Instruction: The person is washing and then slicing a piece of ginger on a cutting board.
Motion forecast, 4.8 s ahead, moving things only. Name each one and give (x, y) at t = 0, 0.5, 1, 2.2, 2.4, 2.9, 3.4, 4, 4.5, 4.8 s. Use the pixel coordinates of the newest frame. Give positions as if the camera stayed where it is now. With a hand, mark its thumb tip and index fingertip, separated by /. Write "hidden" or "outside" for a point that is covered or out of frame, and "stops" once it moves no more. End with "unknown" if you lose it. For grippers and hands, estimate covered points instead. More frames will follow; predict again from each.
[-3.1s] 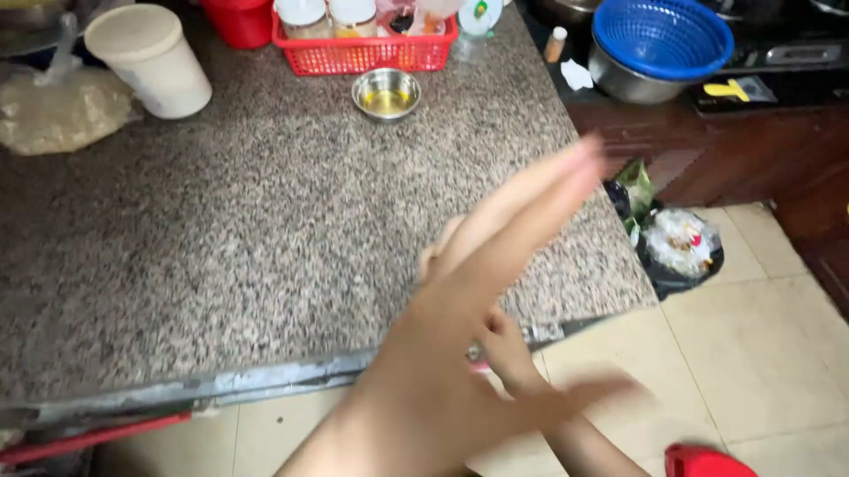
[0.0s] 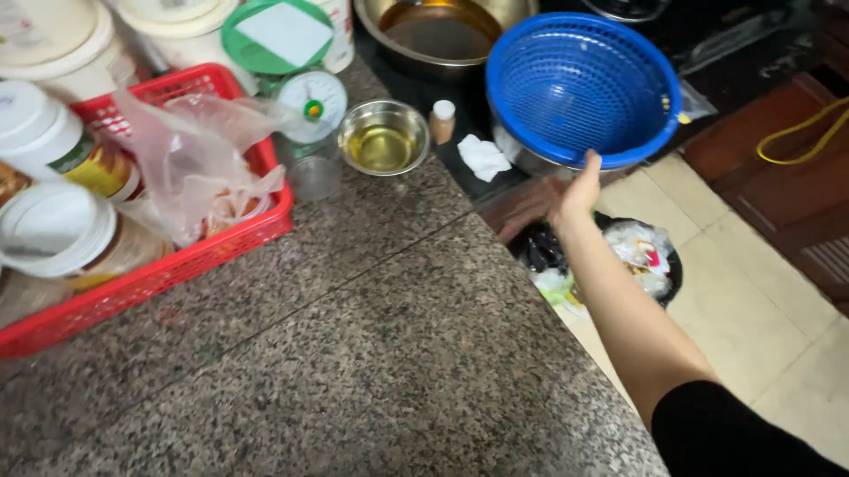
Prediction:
blue plastic colander: (584, 89) (675, 198) outside outside outside outside outside outside stops
large steel basin: (544, 159) (642, 302) hidden outside outside outside outside outside outside outside
right hand: (589, 143)/(583, 167) (682, 271)/(677, 270) outside outside outside outside outside outside outside outside

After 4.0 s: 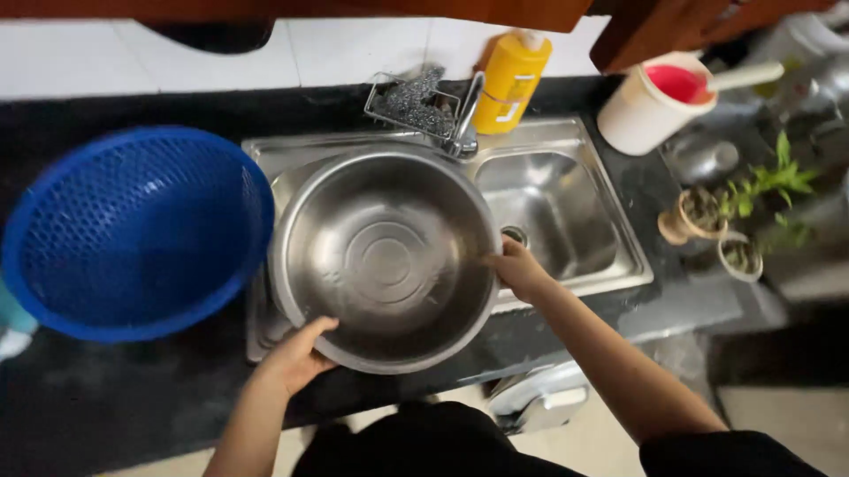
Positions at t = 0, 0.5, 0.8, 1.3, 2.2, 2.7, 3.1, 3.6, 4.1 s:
large steel basin: (386, 258) (396, 245) (403, 231) (419, 226) (393, 234) (361, 226) (352, 199) (336, 200) (333, 200)
left hand: (327, 328)/(337, 326) (370, 315)/(371, 312) (384, 301)/(386, 302) (411, 289)/(390, 289) (377, 280)/(372, 288) (338, 258)/(287, 245) (341, 268)/(318, 207) (334, 272)/(312, 216) (316, 291)/(291, 231)
right hand: (482, 259)/(480, 248) (466, 123)/(465, 130) (465, 134)/(472, 127) (410, 295)/(395, 289) (417, 248)/(401, 234) (407, 260)/(398, 247) (419, 262)/(421, 248) (385, 240)/(377, 226) (366, 264)/(360, 253)

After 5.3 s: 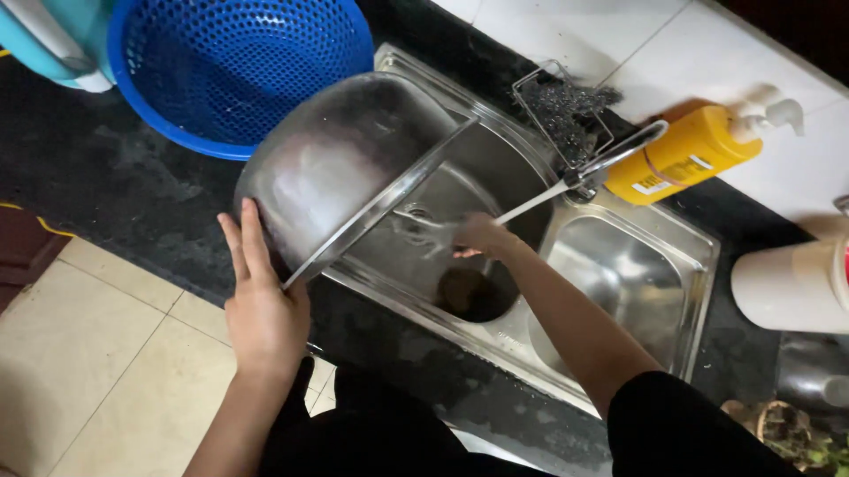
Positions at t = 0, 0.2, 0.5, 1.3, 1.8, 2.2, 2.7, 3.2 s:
large steel basin: (348, 175) (353, 184) (351, 180) (359, 183) (365, 189) (375, 199) (278, 208) (112, 61)
metal spoon: (422, 223) (436, 241) (442, 257) (548, 264) (543, 244) (544, 223) (494, 261) (447, 243)
left hand: (297, 286)/(246, 205) (298, 291)/(250, 212) (298, 289)/(251, 208) (310, 276)/(264, 208) (315, 290)/(271, 213) (310, 306)/(273, 234) (238, 357)/(143, 306) (66, 189)/(120, 197)
right hand: (459, 223)/(456, 229) (466, 226)/(459, 220) (480, 223)/(467, 210) (598, 206)/(611, 201) (587, 193)/(590, 193) (582, 173)/(580, 190) (523, 222)/(521, 237) (449, 209)/(436, 228)

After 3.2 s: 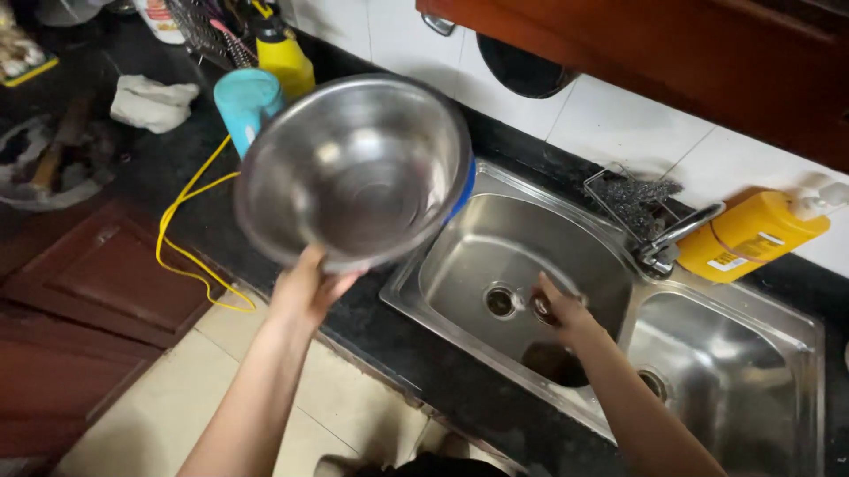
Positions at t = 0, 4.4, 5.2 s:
large steel basin: (353, 172) (40, 203) (110, 292)
left hand: (319, 243)/(334, 253) outside (10, 367)/(36, 353)
right hand: (544, 276)/(531, 294) (15, 55)/(47, 47) (185, 246)/(211, 225)

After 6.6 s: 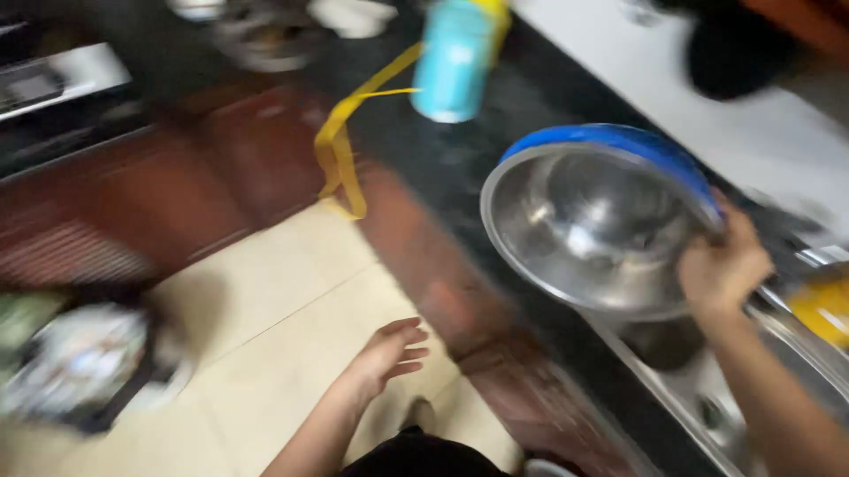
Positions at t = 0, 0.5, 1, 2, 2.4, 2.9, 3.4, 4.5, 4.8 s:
large steel basin: (597, 228) (62, 451) outside outside hidden hidden hidden hidden hidden
left hand: (417, 334)/(420, 323) outside outside outside outside outside outside (158, 77)/(184, 83) (151, 63)/(174, 69)
right hand: (711, 240)/(720, 194) (158, 403)/(173, 361) outside outside outside outside (167, 435)/(179, 426) (343, 175)/(336, 172) (283, 29)/(287, 33)

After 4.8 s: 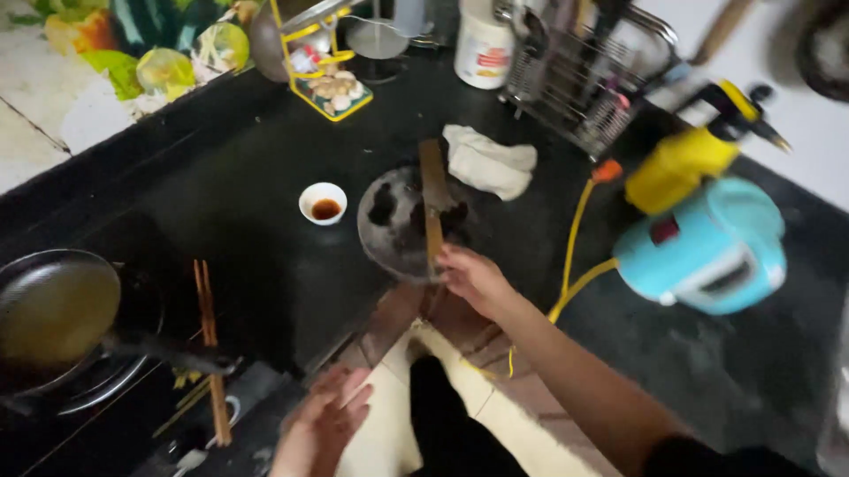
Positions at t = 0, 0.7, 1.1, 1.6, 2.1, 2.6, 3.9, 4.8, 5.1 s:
piece of ginger: (334, 87) (329, 89) (334, 87) (351, 102) (456, 307) outside outside (369, 292) (370, 244)
wooden-handled knife: (434, 199) (434, 199) (434, 199) (434, 199) (434, 199) (434, 199) (434, 199) (434, 199) (421, 179)
left hand: (327, 395)/(340, 371) (314, 313)/(318, 306) (329, 316)/(328, 312) (336, 242)/(346, 234) (421, 330)/(423, 305) outside outside (377, 318)/(347, 301) (368, 266)/(344, 262)
right hand: (452, 257)/(443, 248) (348, 89)/(349, 94) (350, 90)/(355, 98) (390, 120)/(385, 125) (479, 291)/(464, 291) outside outside (443, 272)/(449, 265) (401, 231)/(420, 210)

